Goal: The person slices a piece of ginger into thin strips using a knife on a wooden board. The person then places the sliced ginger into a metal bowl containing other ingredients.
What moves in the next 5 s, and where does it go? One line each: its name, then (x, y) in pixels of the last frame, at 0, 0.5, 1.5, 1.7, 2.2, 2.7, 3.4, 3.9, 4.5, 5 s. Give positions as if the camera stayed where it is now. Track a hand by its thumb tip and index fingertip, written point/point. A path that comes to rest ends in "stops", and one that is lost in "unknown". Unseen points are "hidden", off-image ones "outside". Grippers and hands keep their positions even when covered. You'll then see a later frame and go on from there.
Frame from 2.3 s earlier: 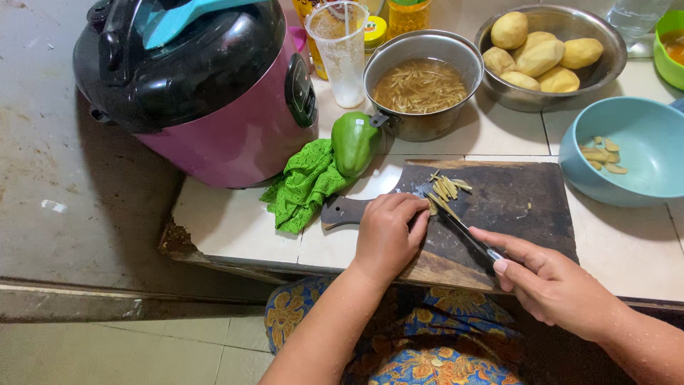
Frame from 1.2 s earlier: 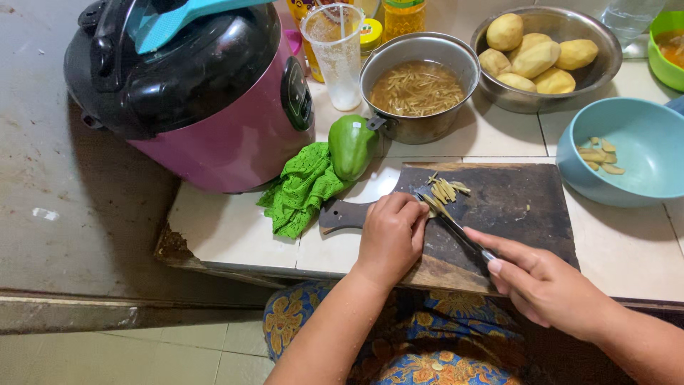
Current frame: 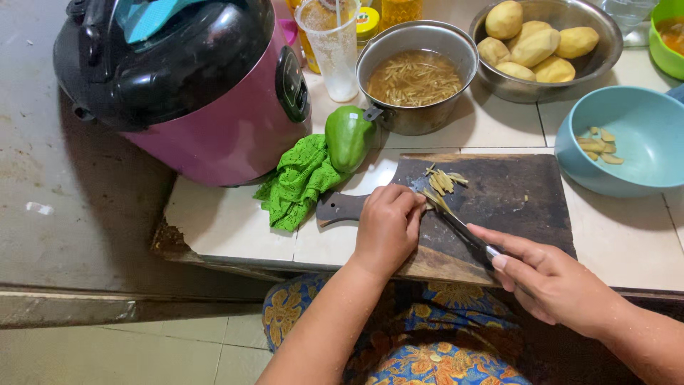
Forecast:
kitchen knife with dark handle: (479, 243) (472, 238) (468, 236) (471, 232) (465, 237) (472, 241) (461, 235) (474, 238) (460, 238) (479, 241)
right hand: (493, 258)/(475, 230) (487, 257)/(467, 224) (483, 255)/(462, 224) (482, 244)/(460, 215) (478, 253)/(457, 222) (485, 256)/(463, 225) (473, 250)/(451, 220) (487, 253)/(464, 224) (472, 254)/(449, 223) (495, 260)/(475, 229)

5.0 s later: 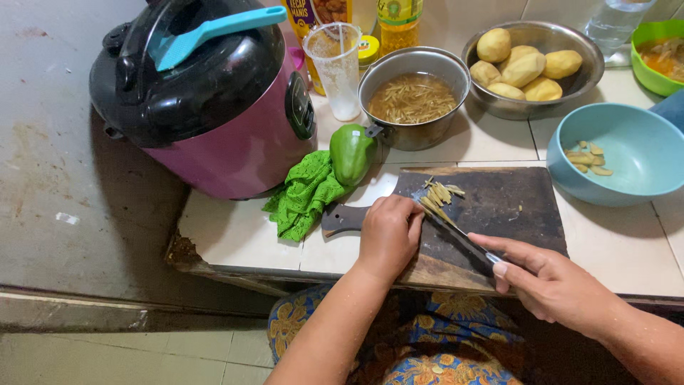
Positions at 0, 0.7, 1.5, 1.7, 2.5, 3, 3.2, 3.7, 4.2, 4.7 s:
kitchen knife with dark handle: (480, 249) (468, 114) (497, 105) (477, 119) (500, 154) (518, 145) (497, 140) (529, 207) (525, 218) (523, 217)
left hand: (420, 214)/(418, 213) (424, 213)/(424, 209) (423, 211)/(422, 207) (423, 211)/(422, 207) (422, 210)/(421, 205) (423, 211)/(421, 203) (423, 211)/(422, 204) (414, 211)/(413, 173) (427, 220)/(434, 167) (432, 216)/(438, 173)
right hand: (495, 266)/(476, 238) (469, 135)/(459, 110) (524, 127)/(506, 108) (491, 112)/(475, 107) (523, 149)/(500, 148) (533, 155)/(521, 142) (503, 166)/(491, 143) (557, 221)/(539, 205) (545, 223)/(529, 214) (542, 217)/(526, 213)

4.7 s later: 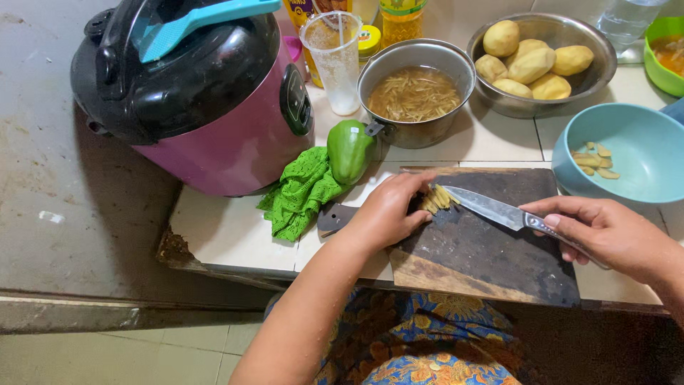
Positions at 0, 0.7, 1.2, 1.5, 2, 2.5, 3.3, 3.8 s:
kitchen knife with dark handle: (522, 219) (523, 220) (511, 224) (519, 185) (497, 111) (517, 120) (518, 228) (515, 225)
bunch of thinly sliced ginger: (436, 199) (437, 202) (439, 203) (441, 164) (440, 86) hidden hidden hidden
left hand: (428, 218)/(435, 173) (438, 220)/(439, 187) (443, 218)/(442, 191) (441, 178)/(443, 148) (436, 90)/(430, 77) (422, 98)/(422, 90) (425, 198)/(425, 192) (430, 192)/(431, 184)
right hand: (541, 220)/(525, 215) (542, 221)/(526, 218) (528, 220)/(513, 216) (545, 186)/(517, 180) (519, 108)/(497, 107) (540, 124)/(522, 113) (540, 229)/(522, 227) (537, 227)/(518, 218)

